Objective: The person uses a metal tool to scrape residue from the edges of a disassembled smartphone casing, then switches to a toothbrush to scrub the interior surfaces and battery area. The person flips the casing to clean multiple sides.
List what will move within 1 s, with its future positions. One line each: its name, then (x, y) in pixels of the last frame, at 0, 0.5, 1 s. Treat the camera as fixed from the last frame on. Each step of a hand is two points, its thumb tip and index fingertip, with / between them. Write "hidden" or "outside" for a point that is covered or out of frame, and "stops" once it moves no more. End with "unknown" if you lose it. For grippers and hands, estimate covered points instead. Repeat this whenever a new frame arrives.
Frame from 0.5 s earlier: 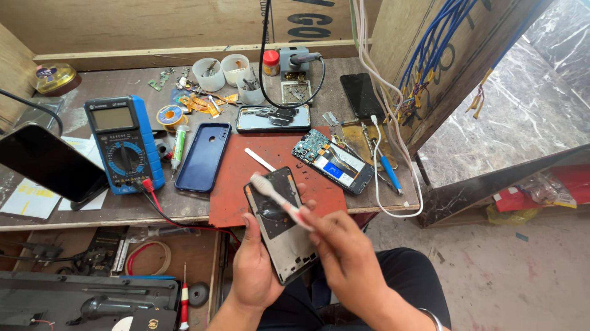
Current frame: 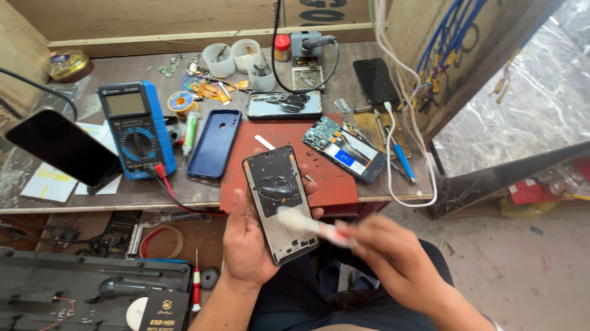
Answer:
black and silver smartphone casing: (280, 204) (247, 188) (245, 185)
white and red toothbrush: (323, 230) (308, 249) (326, 232)
left hand: (233, 189)/(288, 163) (205, 192)/(237, 149) (203, 190)/(233, 146)
right hand: (359, 254)/(340, 235) (342, 268)/(330, 249) (349, 265)/(334, 246)

